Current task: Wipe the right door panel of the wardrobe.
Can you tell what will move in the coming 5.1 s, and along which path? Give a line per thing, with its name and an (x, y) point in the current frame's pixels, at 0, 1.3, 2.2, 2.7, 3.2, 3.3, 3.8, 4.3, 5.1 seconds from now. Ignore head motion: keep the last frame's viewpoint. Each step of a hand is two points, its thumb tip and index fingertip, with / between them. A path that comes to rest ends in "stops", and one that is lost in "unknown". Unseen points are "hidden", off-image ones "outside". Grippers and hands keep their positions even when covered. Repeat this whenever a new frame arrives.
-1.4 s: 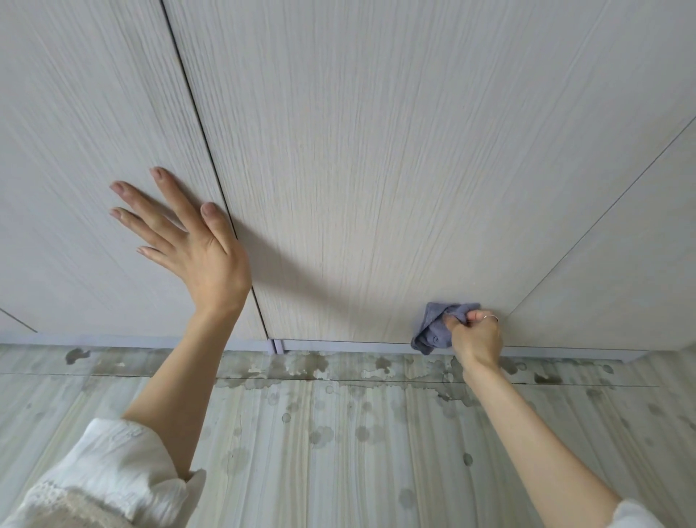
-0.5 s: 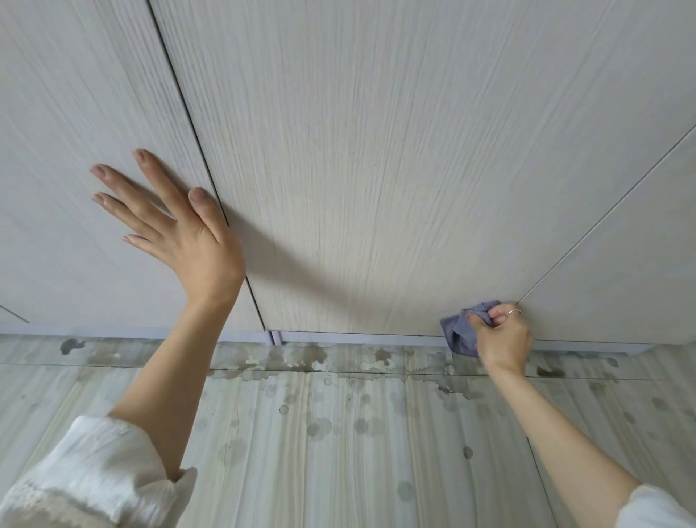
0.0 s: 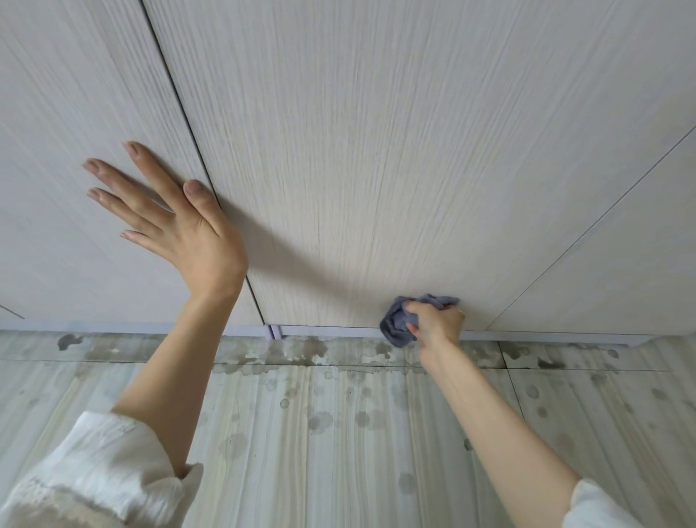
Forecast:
purple-grey cleaning cloth: (407, 318) (266, 306) (339, 327) (443, 331) (434, 342) (405, 359) (360, 325) (385, 345) (404, 342)
left hand: (179, 182)/(126, 156) (190, 195)/(148, 162) (195, 200)/(152, 167) (194, 202)/(147, 175) (225, 247)/(183, 214) (239, 268)/(204, 232) (337, 300)/(344, 304) (373, 327)/(376, 327) (391, 335)/(378, 285)
right hand: (405, 303)/(430, 299) (255, 297)/(267, 298) (343, 317)/(359, 317) (444, 321)/(460, 319) (432, 340)/(443, 340) (404, 352)/(416, 350) (370, 330)/(371, 317) (389, 336)/(372, 326) (416, 330)/(408, 316)

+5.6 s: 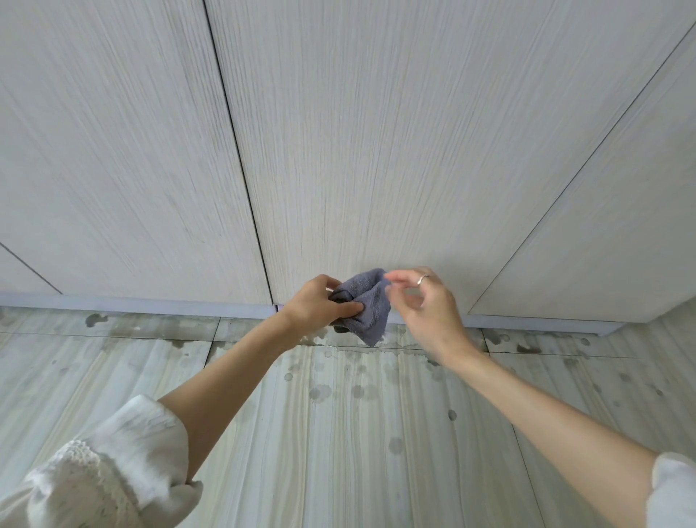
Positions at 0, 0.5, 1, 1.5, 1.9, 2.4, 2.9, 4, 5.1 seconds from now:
purple-grey cleaning cloth: (365, 306) (376, 287) (369, 262) (366, 216) (328, 181) (316, 205) (347, 276) (293, 313) (455, 322)
left hand: (362, 307)/(344, 291) (374, 300)/(356, 275) (354, 270)/(352, 255) (233, 231)/(218, 251) (261, 223)/(204, 257) (263, 223)/(208, 256) (260, 215)/(208, 255) (257, 224)/(205, 256) (260, 219)/(210, 256)
right hand: (388, 286)/(383, 276) (377, 306)/(369, 278) (361, 266)/(357, 269) (362, 224)/(372, 204) (346, 184)/(336, 162) (335, 205)/(321, 189) (364, 295)/(359, 272) (291, 319)/(296, 319) (456, 315)/(465, 320)

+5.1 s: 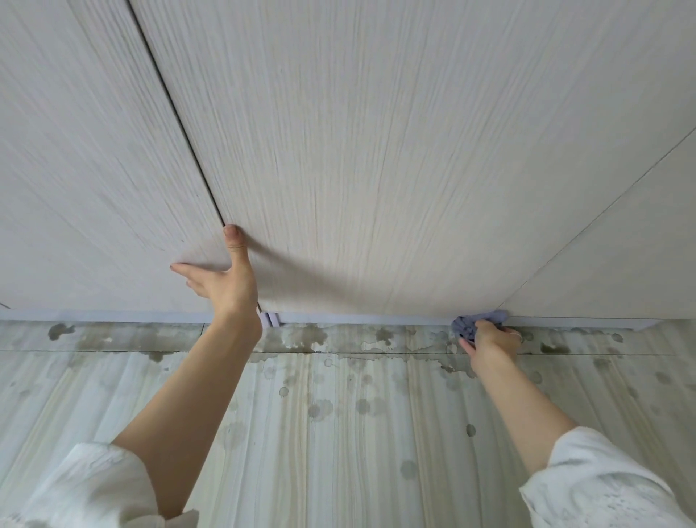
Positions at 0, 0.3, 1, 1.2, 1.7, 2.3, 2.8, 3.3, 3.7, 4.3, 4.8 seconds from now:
purple-grey cleaning cloth: (474, 324) (466, 351) (344, 349) (346, 357) (467, 335) (473, 315) (446, 297) (400, 323) (391, 327) (433, 310) (381, 284)
left hand: (231, 220)/(176, 263) (252, 257)/(205, 285) (334, 332)/(333, 336) (329, 340)/(334, 340) (319, 317)/(311, 324) (282, 263)/(283, 298) (283, 259)/(282, 297) (283, 258)/(286, 301) (284, 260)/(284, 300) (286, 260)/(283, 303) (278, 319)/(280, 323)
right hand: (476, 317)/(486, 322) (474, 346)/(468, 345) (344, 355)/(337, 344) (338, 355)/(333, 347) (457, 330)/(463, 328) (468, 308)/(480, 312) (438, 297)/(449, 297) (396, 325)/(402, 315) (385, 327)/(385, 318) (429, 311)/(442, 309) (380, 300)/(392, 279)

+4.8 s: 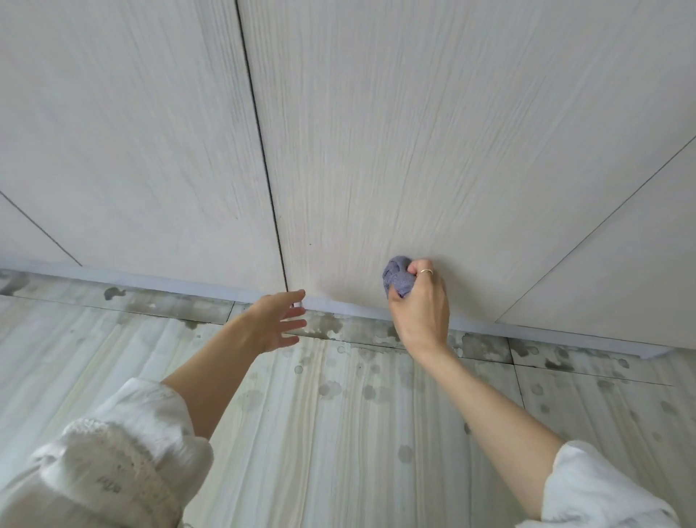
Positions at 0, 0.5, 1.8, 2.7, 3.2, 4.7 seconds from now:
purple-grey cleaning cloth: (398, 275) (313, 257) (267, 201) (165, 133) (168, 183) hidden
left hand: (305, 296)/(306, 302) (248, 296)/(253, 298) (131, 175)/(117, 210) (136, 177)/(118, 215) (136, 175)/(121, 213) (139, 182)/(111, 219)
right hand: (395, 289)/(408, 271) (338, 266)/(313, 253) (286, 194)/(259, 182) (190, 128)/(163, 108) (181, 176)/(168, 170) (331, 317)/(322, 314)

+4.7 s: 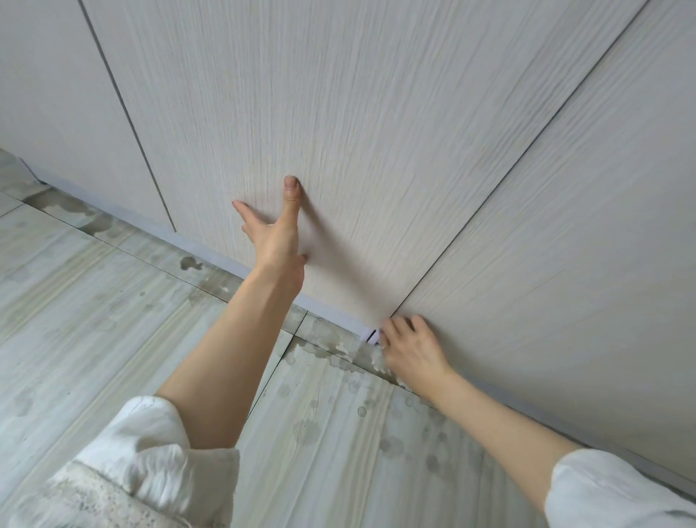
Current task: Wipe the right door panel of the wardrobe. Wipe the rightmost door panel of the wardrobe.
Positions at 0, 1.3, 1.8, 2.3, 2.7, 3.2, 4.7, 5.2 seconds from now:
purple-grey cleaning cloth: hidden (294, 190) (203, 201) (183, 165) (335, 269) (558, 338) hidden hidden
left hand: (291, 179)/(236, 204) (205, 263)/(210, 247) (162, 265)/(166, 254) (156, 245)/(166, 231) (196, 258)/(211, 247) (396, 188)/(421, 198) unknown
right hand: (423, 373)/(415, 367) (323, 180)/(302, 174) (213, 173)/(230, 192) (185, 128)/(207, 151) (361, 315)/(349, 311) (527, 321)/(559, 316) unknown

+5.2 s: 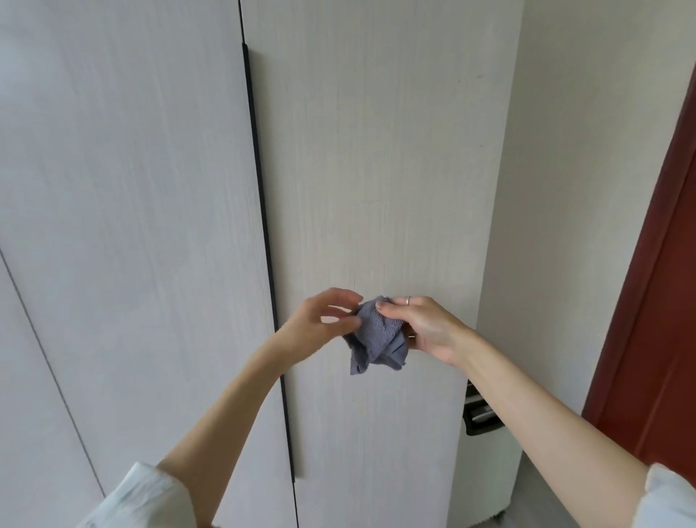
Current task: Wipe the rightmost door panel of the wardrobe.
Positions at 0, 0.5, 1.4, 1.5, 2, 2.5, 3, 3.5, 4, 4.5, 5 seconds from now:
purple-grey cleaning cloth: (376, 335) (369, 333) (358, 349) (353, 343) (335, 356) (349, 323) (341, 281) (375, 223) (406, 105) outside outside
left hand: (358, 319)/(363, 301) (347, 329)/(366, 307) (348, 325)/(342, 318) (344, 322)/(340, 317) (345, 284)/(345, 309) (342, 325)/(344, 301) (342, 269)/(338, 276) (367, 199)/(384, 216) (388, 94)/(391, 109) outside outside
right hand: (374, 306)/(367, 314) (377, 305)/(370, 310) (362, 298)/(359, 282) (365, 300)/(357, 281) (342, 323)/(341, 295) (353, 297)/(354, 301) (354, 276)/(361, 264) (382, 237)/(369, 229) (400, 112)/(401, 101) outside outside

